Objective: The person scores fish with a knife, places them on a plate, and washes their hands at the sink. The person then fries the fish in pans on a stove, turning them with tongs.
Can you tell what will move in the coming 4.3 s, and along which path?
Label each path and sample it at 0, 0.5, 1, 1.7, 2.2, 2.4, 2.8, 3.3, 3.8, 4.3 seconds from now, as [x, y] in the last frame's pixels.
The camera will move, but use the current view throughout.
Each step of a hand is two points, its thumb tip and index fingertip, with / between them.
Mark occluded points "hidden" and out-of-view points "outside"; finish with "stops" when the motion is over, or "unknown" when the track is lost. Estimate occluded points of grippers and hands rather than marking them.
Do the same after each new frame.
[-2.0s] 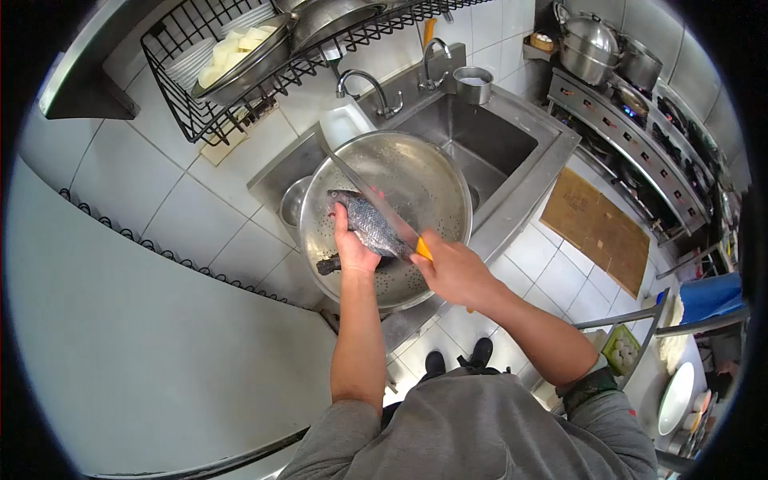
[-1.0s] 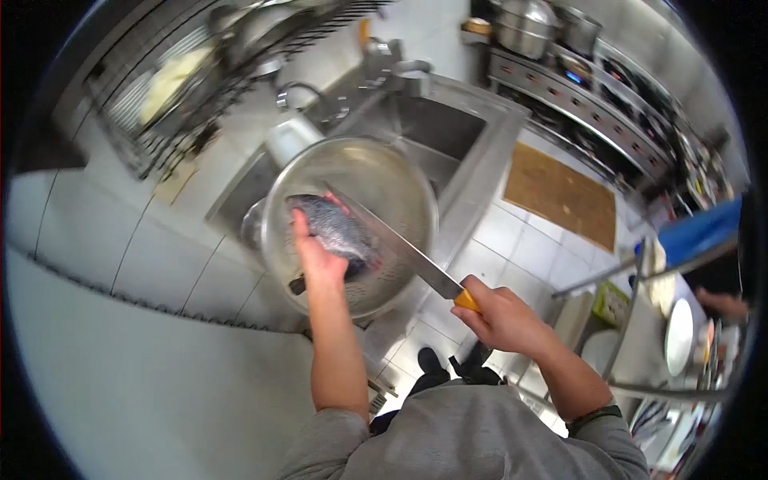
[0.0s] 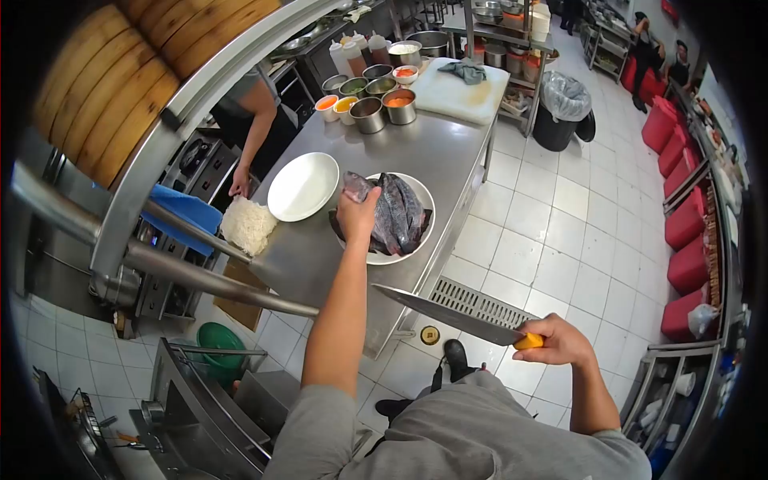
knife with yellow handle: [468, 323] [460, 286] [343, 343] [218, 479] outside outside outside outside outside outside
whole silver-grey fish: [366, 204] [348, 218] hidden hidden hidden hidden hidden hidden hidden hidden
left hand: [377, 191]/[357, 190] [390, 206]/[356, 195] [276, 391]/[269, 389] outside outside outside outside outside outside outside
right hand: [514, 359]/[521, 345] [502, 332]/[507, 319] [396, 379]/[386, 364] [236, 478]/[230, 470] outside outside outside outside/[208, 478] outside outside

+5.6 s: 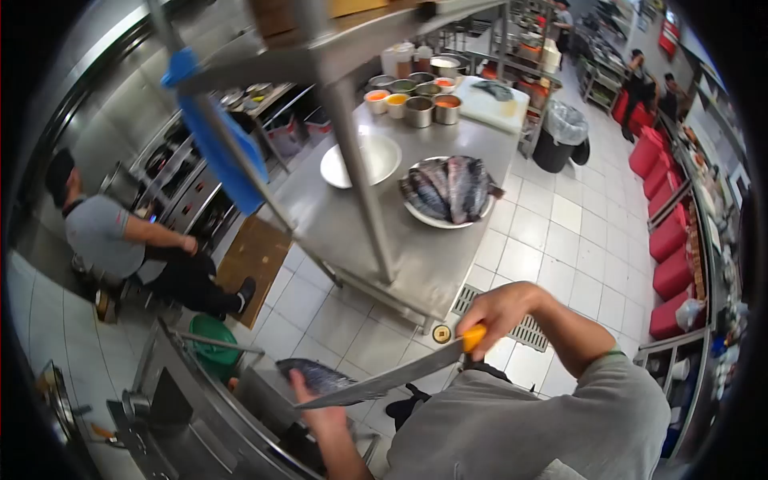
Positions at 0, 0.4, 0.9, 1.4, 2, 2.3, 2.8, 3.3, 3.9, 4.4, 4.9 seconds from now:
knife with yellow handle: [396, 377] [589, 229] [532, 101] [499, 86] [520, 91] [526, 98] [503, 100] [503, 100] [503, 100] hidden hidden
whole dark grey fish: [324, 379] [457, 201] [453, 181] [448, 178] [448, 178] [448, 178] [448, 178] hidden hidden hidden hidden
grey cloth: [493, 89] [493, 89] [493, 89] [493, 89] [493, 89] [493, 89] [489, 97] [481, 135] stops
left hand: [290, 373]/[301, 362] [458, 172]/[456, 182] [460, 162]/[440, 159] [456, 130]/[440, 133] [494, 117]/[489, 125] [509, 150]/[503, 161] [558, 221]/[557, 234] [505, 416]/[503, 423] [220, 361]/[212, 369] [153, 424]/[146, 432] [135, 424]/[125, 431]
right hand: [474, 360]/[476, 348] [617, 267]/[612, 266] [547, 128]/[545, 119] [511, 102]/[511, 97] [529, 93]/[528, 100] [549, 110]/[541, 103] [495, 88]/[489, 83] [495, 100]/[481, 92] [502, 280]/[467, 288] [281, 359]/[265, 351] [228, 319]/[229, 312]

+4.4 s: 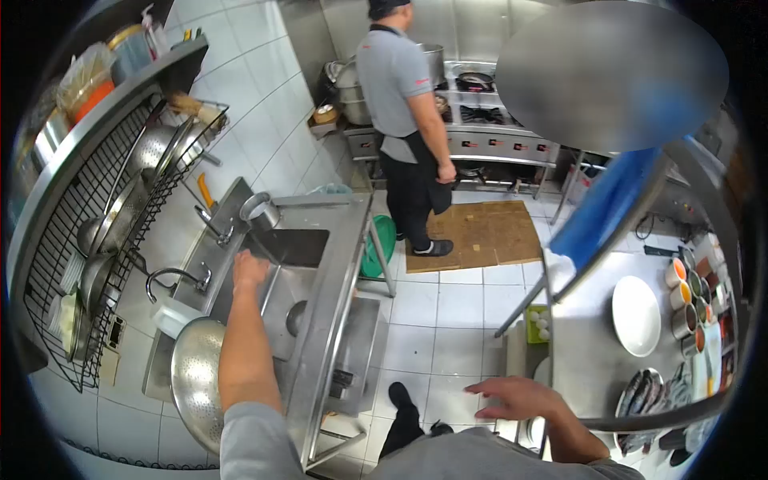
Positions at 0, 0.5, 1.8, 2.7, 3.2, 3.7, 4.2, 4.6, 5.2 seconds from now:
left hand: [267, 262]/[250, 254] [244, 224]/[228, 216] [227, 243]/[227, 256] [231, 252]/[235, 251] [239, 245]/[239, 244] [250, 198]/[255, 204] [372, 166]/[375, 176] [448, 177]/[444, 182] [456, 176]/[457, 177]
right hand: [478, 418]/[470, 389] [451, 302]/[453, 293] [409, 211]/[406, 210] [394, 218]/[393, 217] [396, 214]/[396, 212] [456, 189]/[460, 188] [557, 88]/[544, 81] [554, 57]/[547, 55] [586, 105]/[584, 110]

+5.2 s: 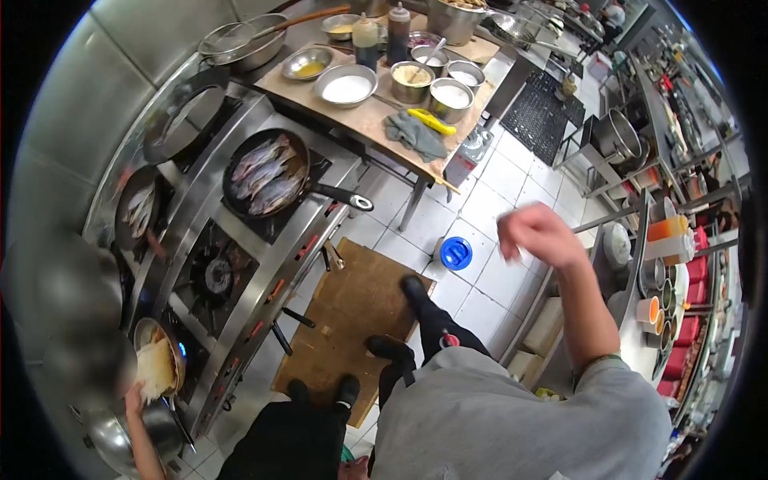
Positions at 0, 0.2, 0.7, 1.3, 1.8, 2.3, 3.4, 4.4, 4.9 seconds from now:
metal tongs: hidden hidden hidden [533, 205] [282, 166] [128, 183] [123, 199] [134, 173] [190, 227]
frying pan with wooden handle: [139, 209] [139, 209] [139, 209] [139, 209] [139, 209] [139, 209] [139, 209] [147, 232] [206, 277]
left hand: [345, 452]/[346, 453] [344, 433]/[347, 435] [327, 397]/[324, 399] [329, 343]/[322, 340] [310, 270]/[267, 215] [206, 272]/[206, 264] [302, 408]/[309, 405] [179, 281]/[180, 290] [261, 350]/[259, 357]
right hand: [515, 235]/[507, 248] [475, 172]/[470, 178] [447, 164]/[439, 164] [545, 234]/[537, 238] [350, 213]/[335, 179] [153, 175]/[140, 165] [124, 189]/[127, 188] [151, 160]/[142, 152] [203, 214]/[200, 204]

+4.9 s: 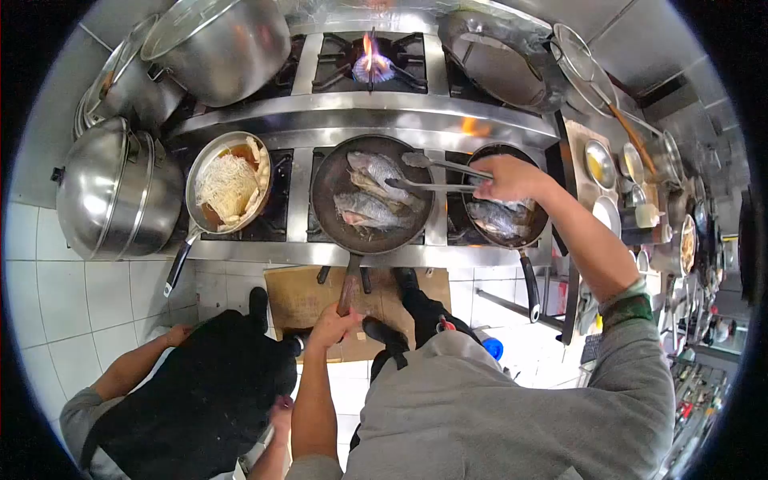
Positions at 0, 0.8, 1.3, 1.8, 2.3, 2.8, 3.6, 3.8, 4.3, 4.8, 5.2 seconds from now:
metal tongs: [446, 175] [438, 150] [438, 155] [428, 163] [420, 164] [415, 170] [406, 175] [414, 173] [431, 165] [410, 199] [407, 220]
partly fried fish: [382, 176] [382, 176] [382, 179] [374, 186] [370, 191] [370, 191] [367, 192] [368, 188] [373, 162] [366, 181] [376, 190]
left hand: [359, 317]/[351, 318] [349, 315]/[340, 316] [348, 315]/[339, 315] [345, 316]/[336, 316] [344, 316]/[335, 315] [345, 315]/[338, 315] [348, 315]/[340, 314] [350, 315]/[341, 316] [365, 316]/[355, 318] [379, 319]/[370, 319] [379, 319]/[370, 318]
right hand: [480, 196]/[476, 173] [472, 156]/[461, 141] [471, 150]/[457, 142] [460, 159]/[447, 152] [451, 161]/[438, 157] [457, 171]/[442, 162] [447, 176]/[434, 169] [452, 178]/[439, 166] [470, 183]/[457, 157] [454, 228]/[439, 202] [441, 247]/[432, 223]

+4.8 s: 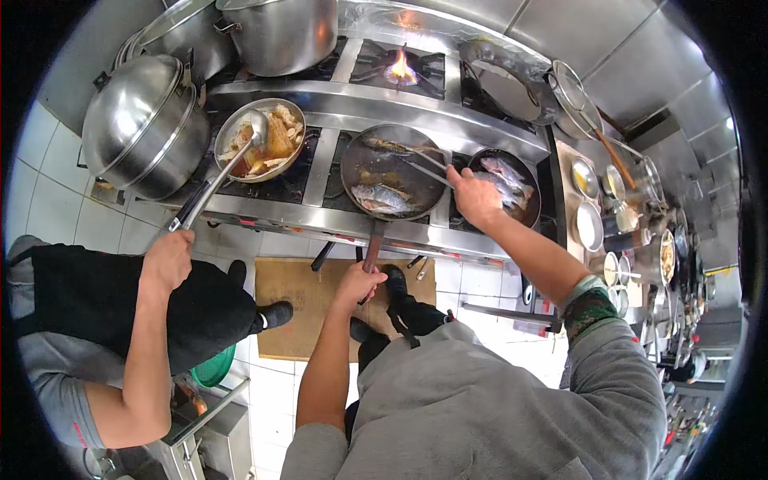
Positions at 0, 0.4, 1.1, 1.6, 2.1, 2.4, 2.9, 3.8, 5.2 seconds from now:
metal tongs: [430, 164] [423, 185] [435, 193] [440, 199] [445, 193] [449, 188] [452, 187] [428, 187] [442, 186]
partly fried fish: [394, 148] [398, 161] stops
partly fried fish: [383, 198] [383, 198] [383, 198] [383, 198] [383, 198] [383, 198] [383, 198] [372, 199] [388, 175]
left hand: [386, 277]/[377, 278] [387, 277]/[377, 277] [385, 276]/[375, 277] [385, 275]/[375, 276] [382, 275]/[372, 278] [377, 276]/[367, 277] [376, 276]/[367, 277] [367, 279]/[358, 277] [376, 283]/[366, 282]
right hand: [464, 191]/[453, 169] [450, 212]/[444, 190] [464, 221]/[457, 192] [475, 215]/[461, 187] [478, 213]/[469, 187] [486, 201]/[474, 181] [485, 196]/[476, 181] [460, 192]/[451, 192] [476, 209]/[468, 189]

